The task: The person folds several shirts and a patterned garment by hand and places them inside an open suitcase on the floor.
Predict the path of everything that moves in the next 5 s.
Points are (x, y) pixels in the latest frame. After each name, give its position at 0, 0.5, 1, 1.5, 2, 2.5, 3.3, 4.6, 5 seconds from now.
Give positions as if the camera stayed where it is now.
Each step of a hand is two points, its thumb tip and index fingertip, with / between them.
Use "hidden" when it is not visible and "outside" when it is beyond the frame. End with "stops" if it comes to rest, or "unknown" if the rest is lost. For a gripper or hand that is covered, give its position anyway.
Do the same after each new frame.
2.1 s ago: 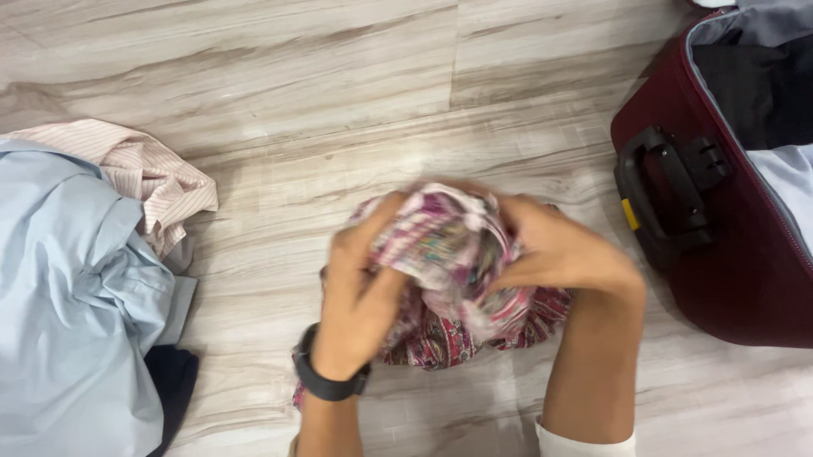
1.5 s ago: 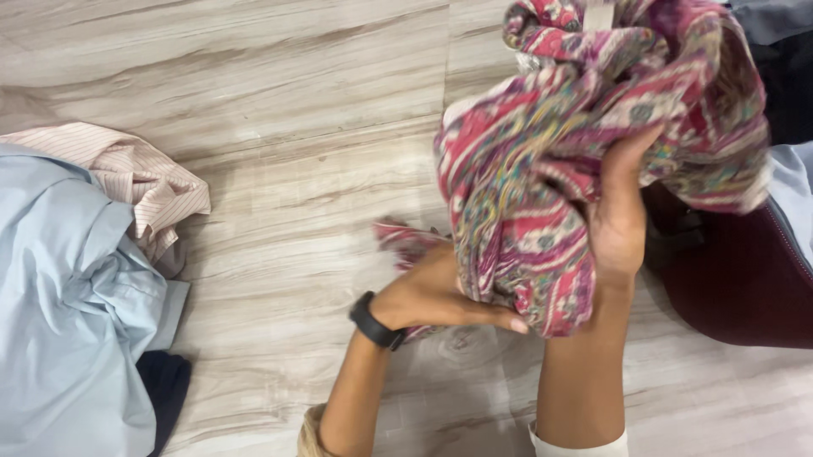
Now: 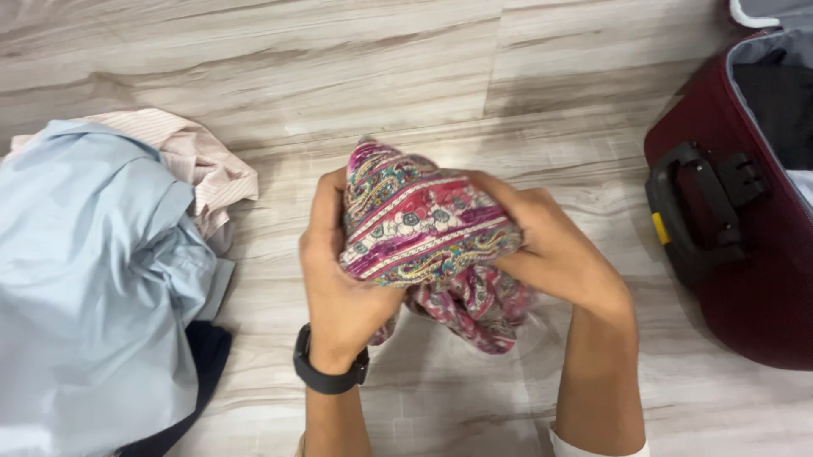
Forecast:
pink paisley patterned garment: (429, 241) (392, 356) outside outside outside (61, 319) stops
light blue shirt with checked collar lining: (803, 188) (803, 188) (803, 188) (803, 188) (803, 188) (803, 188) (803, 188) outside (376, 301)
left hand: (432, 234)/(382, 178) (474, 367)/(312, 263) (201, 377)/(63, 333) outside (82, 241)/(22, 207) (309, 223)/(304, 198) outside (746, 274)/(707, 235) (341, 263)/(323, 236)
right hand: (475, 255)/(449, 165) (453, 225)/(453, 174) (270, 360)/(281, 243) (69, 316)/(89, 257) (173, 352)/(166, 281) (350, 346)/(338, 302) outside (763, 357)/(766, 308) (482, 382)/(454, 258)

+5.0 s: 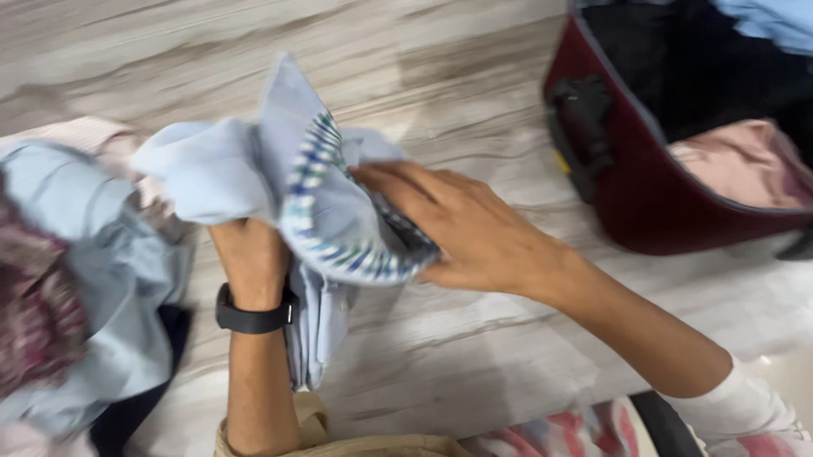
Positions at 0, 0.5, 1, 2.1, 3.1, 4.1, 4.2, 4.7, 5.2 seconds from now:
light blue shirt with checked collar lining: (305, 209) (288, 150) (393, 191) (394, 206) (426, 254) (415, 213) (414, 203) (393, 186) (385, 164)
left hand: (276, 184)/(261, 168) (247, 127)/(196, 53) (314, 178)/(271, 147) (285, 181)/(302, 189) (371, 212)/(369, 198) (368, 218)/(374, 200) (360, 213)/(371, 204) (333, 183)/(336, 158) (218, 130)/(204, 92)
right hand: (395, 266)/(359, 166) (387, 64)/(369, 53) (500, 190)/(494, 189) (485, 173)/(479, 116) (438, 194)/(449, 159) (453, 136)/(443, 113) (458, 143)/(446, 119) (450, 107)/(433, 100) (557, 46)/(544, 37)

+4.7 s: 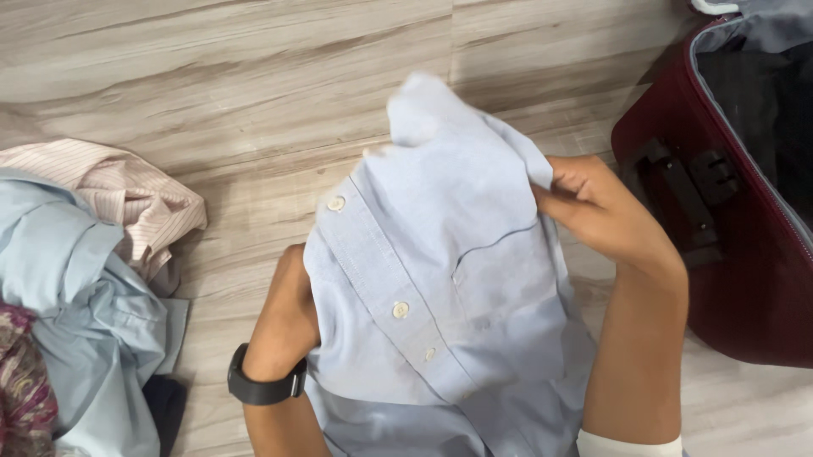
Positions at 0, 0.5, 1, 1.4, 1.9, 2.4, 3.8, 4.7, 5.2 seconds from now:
light blue shirt with checked collar lining: (438, 292) (439, 286) (448, 313) (420, 324) (410, 340) (405, 345) (430, 355) (425, 339) (408, 323)
left hand: (357, 284)/(362, 248) (201, 232)/(179, 186) (464, 253)/(430, 201) (447, 282)/(416, 228) (414, 282)/(378, 225) (415, 292)/(376, 225) (434, 326)/(379, 274) (345, 249)/(346, 209) (360, 237)/(352, 216)
right hand: (522, 194)/(496, 179) (678, 120)/(661, 106) (571, 227)/(602, 202) (532, 253)/(544, 229) (546, 322)/(538, 282) (647, 85)/(674, 11) (496, 310)/(479, 275) (357, 243)/(373, 228) (367, 235)/(369, 224)

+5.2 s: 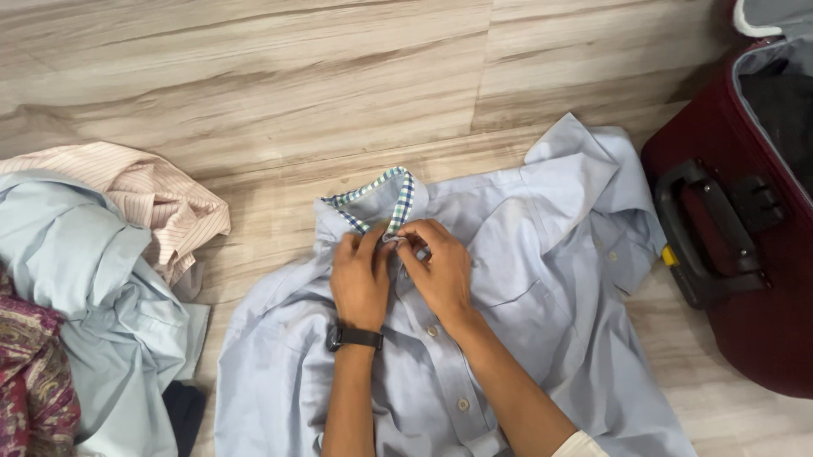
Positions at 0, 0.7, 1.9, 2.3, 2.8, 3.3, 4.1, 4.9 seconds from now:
left hand: (390, 245)/(383, 224) (385, 238)/(379, 228) (378, 234)/(377, 260) (374, 232)/(364, 212) (404, 247)/(398, 241) (404, 240)/(399, 235) (440, 264)/(431, 255) (385, 230)/(380, 260)
right hand: (399, 244)/(401, 233) (401, 227)/(404, 228) (393, 246)/(388, 234) (430, 212)/(437, 206) (404, 237)/(419, 225) (417, 233)/(413, 230) (451, 202)/(454, 206) (386, 283)/(396, 236)

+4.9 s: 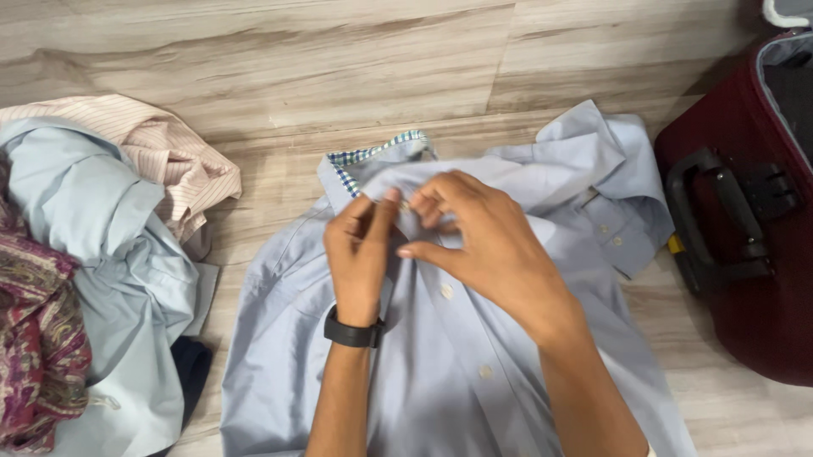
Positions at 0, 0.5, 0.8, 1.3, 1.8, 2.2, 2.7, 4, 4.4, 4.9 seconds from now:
light blue shirt with checked collar lining: (445, 315) (427, 309) (427, 306) (438, 307) (444, 306) (442, 309) (415, 308) (433, 301) (435, 302) (433, 314)
left hand: (401, 200)/(394, 231) (391, 209)/(381, 205) (395, 211)/(383, 199) (406, 226)/(416, 215) (434, 238)/(398, 203) (465, 248)/(433, 270) (353, 198)/(367, 230) (405, 231)/(405, 216) (453, 260)/(429, 238) (415, 234)/(390, 293)
right hand: (402, 251)/(415, 204) (403, 207)/(405, 190) (413, 203)/(416, 194) (448, 186)/(449, 188) (473, 165)/(480, 169) (466, 180)/(459, 182) (399, 249)/(410, 191) (480, 208)/(466, 206) (506, 172)/(501, 179) (476, 269)/(490, 198)

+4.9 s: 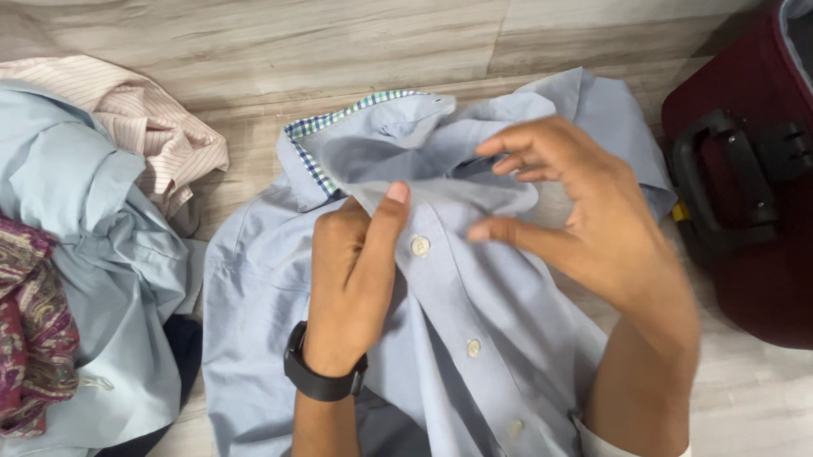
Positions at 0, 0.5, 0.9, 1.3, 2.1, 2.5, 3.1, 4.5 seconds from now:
light blue shirt with checked collar lining: (432, 286) (404, 272) (439, 268) (434, 282) (452, 275) (457, 276) (465, 269) (470, 272)
left hand: (413, 203)/(386, 265) (163, 177)/(243, 225) (290, 171)/(286, 244) (416, 187)/(395, 240) (451, 191)/(453, 182) (489, 218)/(516, 178) (478, 221)/(459, 198) (512, 203)/(515, 177)
right hand: (477, 237)/(491, 163) (526, 247)/(541, 249) (639, 127)/(635, 96) (481, 195)/(499, 155) (483, 181)/(483, 168) (546, 156)/(529, 161) (606, 109)/(600, 109) (543, 175)/(538, 177)

